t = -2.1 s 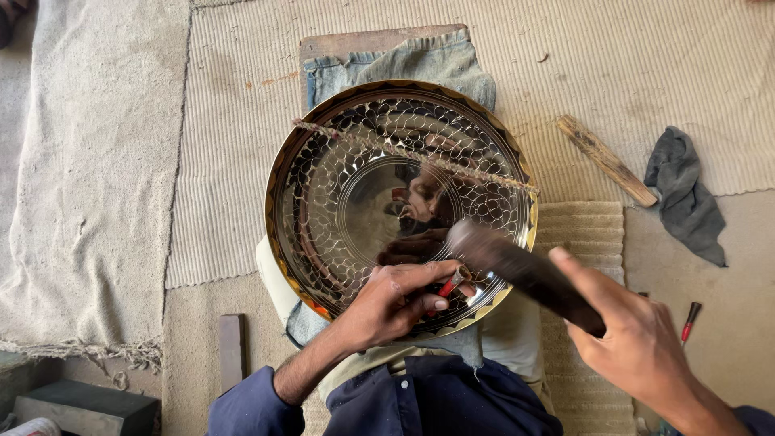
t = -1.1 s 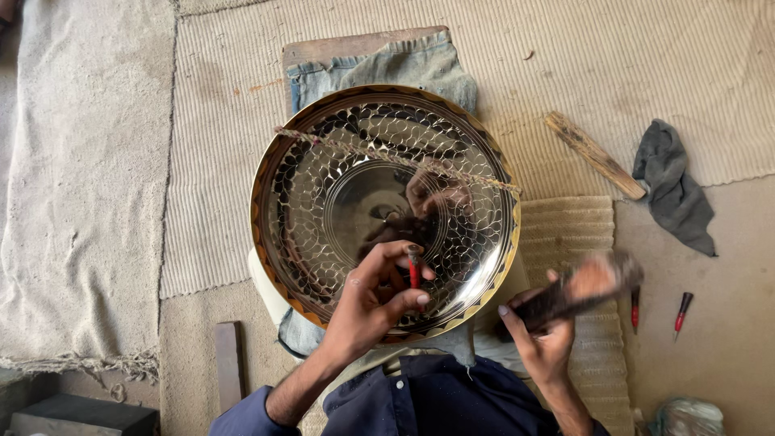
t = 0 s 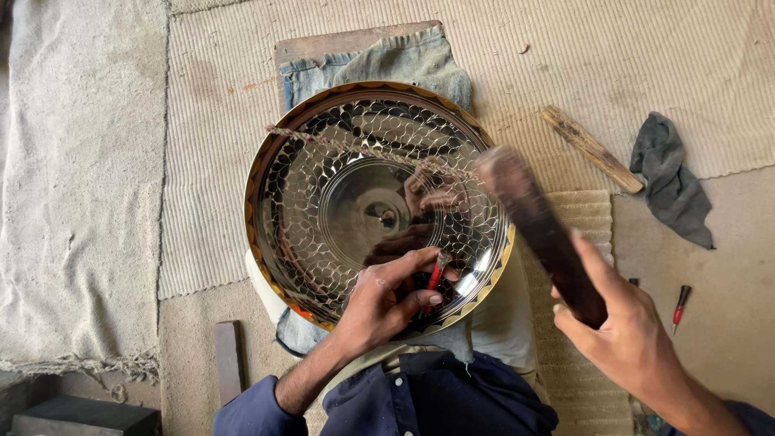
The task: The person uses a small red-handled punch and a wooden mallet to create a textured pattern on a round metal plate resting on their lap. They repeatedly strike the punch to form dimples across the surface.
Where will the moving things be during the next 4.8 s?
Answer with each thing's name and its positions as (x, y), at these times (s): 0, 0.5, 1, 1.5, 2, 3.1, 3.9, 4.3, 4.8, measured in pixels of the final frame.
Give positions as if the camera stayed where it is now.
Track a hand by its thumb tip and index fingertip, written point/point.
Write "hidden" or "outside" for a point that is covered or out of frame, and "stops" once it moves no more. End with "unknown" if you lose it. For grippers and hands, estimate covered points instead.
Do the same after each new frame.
dark wooden mallet: (556, 248) (530, 269) (520, 279) (527, 273) (524, 275) (576, 265) (545, 229) (529, 243) (539, 221)
small red-handled punch: (436, 275) (437, 277) (437, 280) (437, 280) (435, 281) (422, 265) (430, 269) stops
left hand: (438, 300)/(441, 251) (439, 299)/(443, 250) (438, 306)/(449, 266) (440, 302)/(446, 254) (437, 303)/(443, 254) (424, 289)/(423, 247) (430, 292)/(434, 248) stops
right hand: (557, 305)/(578, 226) (554, 308)/(541, 236) (566, 308)/(520, 248) (566, 307)/(531, 246) (552, 314)/(538, 247) (531, 303)/(556, 290) (532, 282)/(535, 216) (535, 275)/(534, 209) (533, 272)/(541, 214)

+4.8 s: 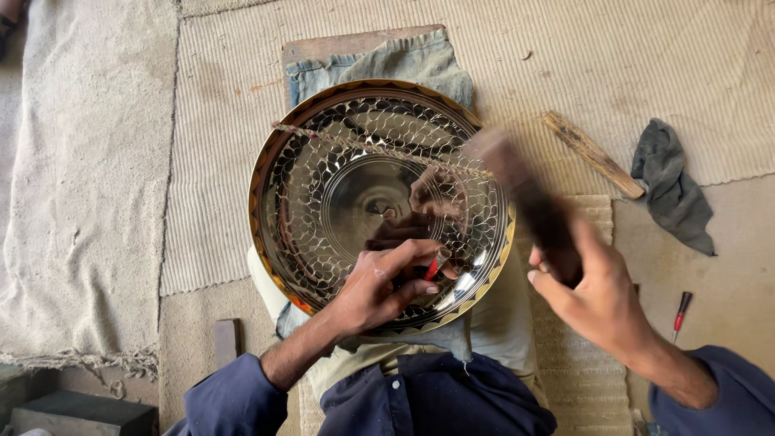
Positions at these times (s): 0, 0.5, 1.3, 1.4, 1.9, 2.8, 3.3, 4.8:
dark wooden mallet: (542, 220) (552, 211) (518, 262) (541, 243) (525, 274) (640, 295) (532, 249) (515, 264)
right hand: (536, 272)/(545, 213) (539, 272)/(538, 207) (550, 280)/(521, 222) (546, 282)/(537, 216) (555, 293)/(534, 239) (546, 318)/(618, 278) (530, 299)/(544, 234) (540, 290)/(533, 233)

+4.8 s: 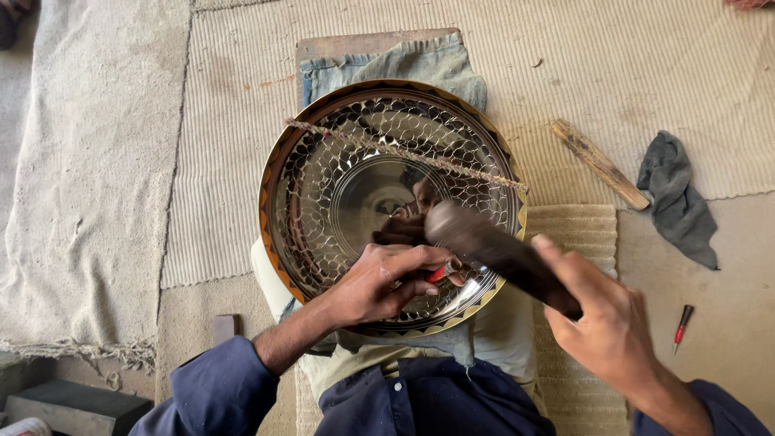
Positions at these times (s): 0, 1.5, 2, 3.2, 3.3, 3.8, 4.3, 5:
dark wooden mallet: (521, 266) (548, 253) (531, 271) (540, 239) (525, 264) (513, 261) (535, 239) (575, 249)
left hand: (430, 290)/(453, 253) (429, 285)/(441, 249) (425, 283)/(440, 257) (420, 281)/(434, 244) (424, 285)/(438, 259) (427, 283)/(437, 246) stops
right hand: (544, 293)/(540, 236) (549, 290)/(565, 241) (558, 285)/(533, 237) (550, 274)/(543, 217) (543, 273)/(536, 222) (527, 283)/(522, 228) (541, 277)/(539, 220) (559, 280)/(591, 221)

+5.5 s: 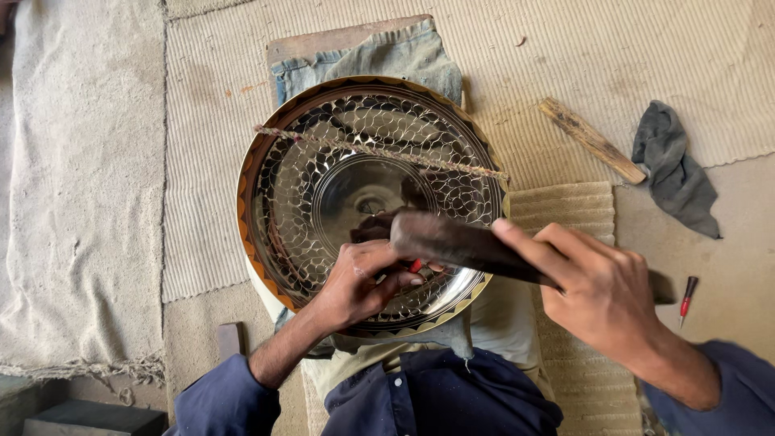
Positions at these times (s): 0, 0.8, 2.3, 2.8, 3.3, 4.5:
dark wooden mallet: (511, 257) (557, 265) (552, 225) (524, 258) (620, 197) (548, 203)
small red-handled punch: (418, 265) (411, 247) (433, 265) (431, 268) (426, 255) (431, 255)
left hand: (418, 279)/(426, 246) (418, 268)/(423, 231) (429, 286)/(438, 246) (424, 287)/(432, 260) (428, 275)/(428, 241) (432, 275)/(436, 241)
right hand: (531, 265)/(523, 211) (505, 289)/(527, 268) (550, 273)/(540, 208) (547, 269)/(528, 214) (561, 254)/(599, 186) (556, 254)/(516, 211)

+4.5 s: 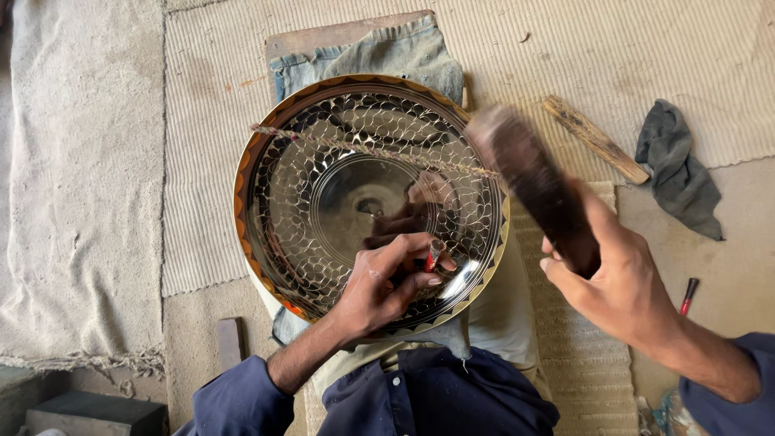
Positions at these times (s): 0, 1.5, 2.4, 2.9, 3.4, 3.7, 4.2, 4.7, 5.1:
dark wooden mallet: (551, 206) (513, 234) (531, 243) (539, 249) (533, 249) (518, 247) (670, 218) (558, 226) (544, 238)
right hand: (558, 257)/(518, 213) (550, 261)/(553, 206) (568, 254)/(530, 205) (538, 257)/(551, 189) (566, 253)/(519, 212) (559, 266)/(534, 211) (570, 273)/(607, 236) (545, 274)/(546, 212) (556, 270)/(557, 208)

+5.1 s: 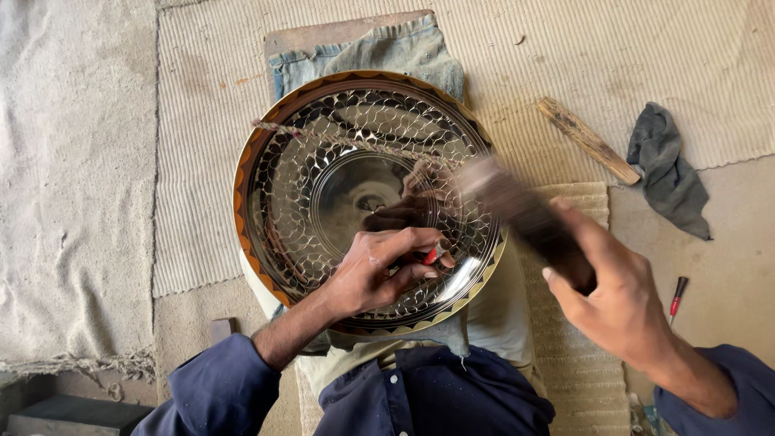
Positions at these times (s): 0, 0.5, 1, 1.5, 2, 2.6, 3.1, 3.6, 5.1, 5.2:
dark wooden mallet: (541, 233) (558, 228) (524, 252) (552, 234) (530, 254) (576, 224) (524, 248) (530, 253) (536, 252) (527, 233)
right hand: (553, 265)/(555, 203) (556, 266)/(559, 199) (566, 268)/(534, 222) (551, 266)/(558, 243) (552, 264)/(548, 212) (549, 269)/(551, 224) (556, 264)/(566, 205) (564, 265)/(540, 218) (552, 272)/(541, 199) (564, 271)/(537, 205)

